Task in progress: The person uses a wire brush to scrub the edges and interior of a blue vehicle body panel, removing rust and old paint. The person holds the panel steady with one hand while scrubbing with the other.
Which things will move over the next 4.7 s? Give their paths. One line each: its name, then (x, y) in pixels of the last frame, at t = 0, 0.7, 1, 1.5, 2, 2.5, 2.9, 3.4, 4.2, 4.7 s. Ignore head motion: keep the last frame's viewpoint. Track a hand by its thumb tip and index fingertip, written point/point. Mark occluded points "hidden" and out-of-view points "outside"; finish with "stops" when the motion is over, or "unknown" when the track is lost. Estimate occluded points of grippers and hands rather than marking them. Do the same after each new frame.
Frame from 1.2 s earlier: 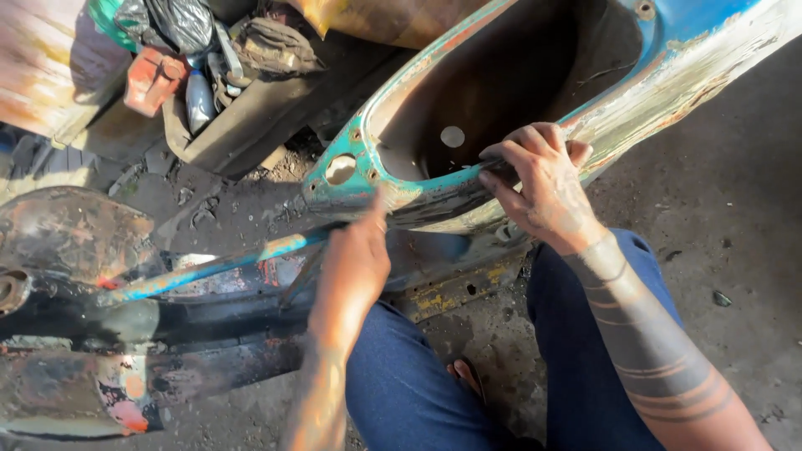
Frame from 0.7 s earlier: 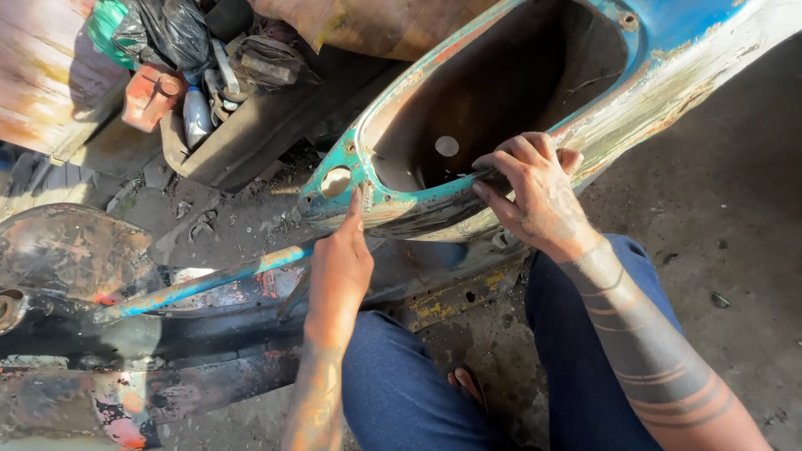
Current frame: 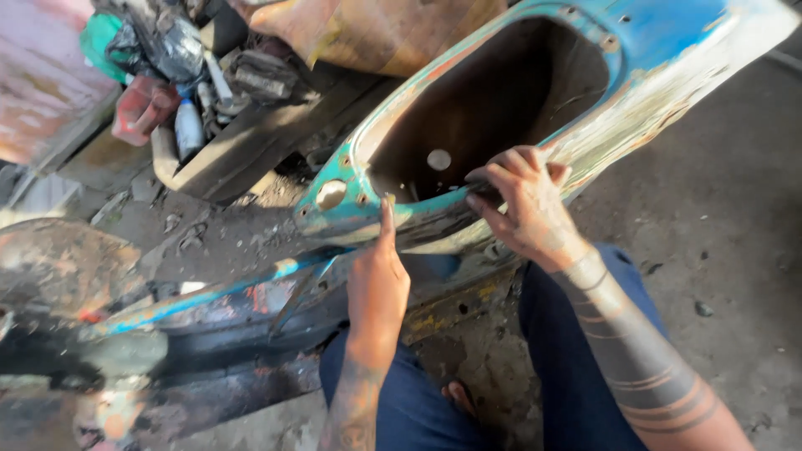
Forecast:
yellow-handled wire brush: (388, 204) (414, 181) (412, 180) (487, 171) (590, 125) (580, 168) (556, 180) (555, 182) (524, 188) (490, 213)
left hand: (386, 251)/(382, 202) (435, 212)/(397, 162) (424, 216)/(401, 168) (312, 218)/(306, 197) (276, 211)/(271, 204) (308, 200)/(284, 200) (315, 203)/(289, 202) (316, 205)/(289, 201) (310, 213)/(285, 205) (305, 214)/(282, 204)
right hand: (468, 203)/(472, 180) (446, 223)/(449, 162) (438, 231)/(435, 186) (500, 177)/(460, 202) (606, 128)/(610, 176) (551, 170)/(592, 183) (515, 188)/(568, 194) (516, 179)/(566, 199) (492, 181)/(542, 206) (456, 217)/(505, 227)

